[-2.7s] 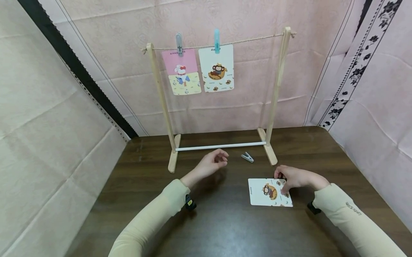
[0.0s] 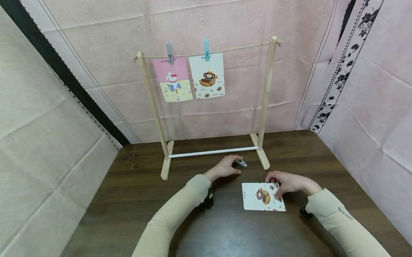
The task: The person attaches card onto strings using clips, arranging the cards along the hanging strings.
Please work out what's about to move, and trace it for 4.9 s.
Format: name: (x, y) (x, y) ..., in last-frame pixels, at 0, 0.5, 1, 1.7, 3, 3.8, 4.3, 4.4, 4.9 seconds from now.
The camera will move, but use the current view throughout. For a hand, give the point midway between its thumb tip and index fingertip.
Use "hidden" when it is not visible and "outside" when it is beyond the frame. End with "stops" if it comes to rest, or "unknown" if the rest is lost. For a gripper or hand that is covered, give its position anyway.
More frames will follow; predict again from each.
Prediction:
gray-blue clothespin: (241, 163) (241, 163) (242, 163) (241, 165) (233, 166) (224, 168) (219, 164) (219, 163) (214, 156)
left hand: (240, 165) (240, 163) (240, 163) (238, 165) (229, 167) (221, 168) (216, 162) (216, 161) (213, 152)

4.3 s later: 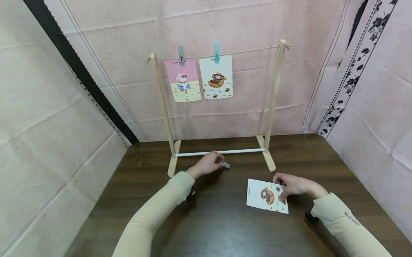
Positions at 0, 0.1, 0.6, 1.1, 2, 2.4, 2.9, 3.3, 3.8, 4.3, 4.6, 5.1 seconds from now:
white monkey card: (267, 196) (267, 196) (267, 194) (266, 193) (263, 186) (261, 172) (259, 142) (261, 116) (262, 94) (260, 84) (260, 82) (258, 79)
gray-blue clothespin: (225, 164) (225, 163) (220, 156) (219, 145) (220, 125) (219, 115) (220, 95) (222, 80) (223, 63) (225, 55) (226, 50) (234, 44)
left hand: (222, 162) (222, 161) (220, 152) (219, 140) (221, 119) (220, 109) (221, 90) (221, 72) (223, 55) (223, 48) (225, 43) (233, 33)
right hand: (275, 192) (275, 192) (274, 190) (274, 190) (271, 177) (271, 166) (272, 140) (275, 121) (274, 103) (270, 94) (270, 91) (268, 89)

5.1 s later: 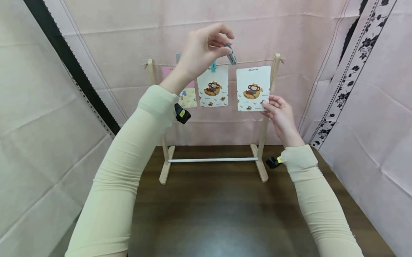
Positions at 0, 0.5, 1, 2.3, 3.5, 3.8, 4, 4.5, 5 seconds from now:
gray-blue clothespin: (231, 55) (239, 51) (243, 52) (249, 54) (250, 60) stops
left hand: (230, 44) (239, 39) (244, 37) (248, 44) (249, 49) stops

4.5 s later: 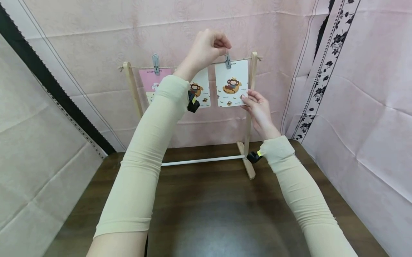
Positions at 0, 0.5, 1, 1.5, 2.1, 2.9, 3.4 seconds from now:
right hand: (242, 94) (242, 93) (241, 93) (240, 94) (240, 95) (238, 100) (239, 103)

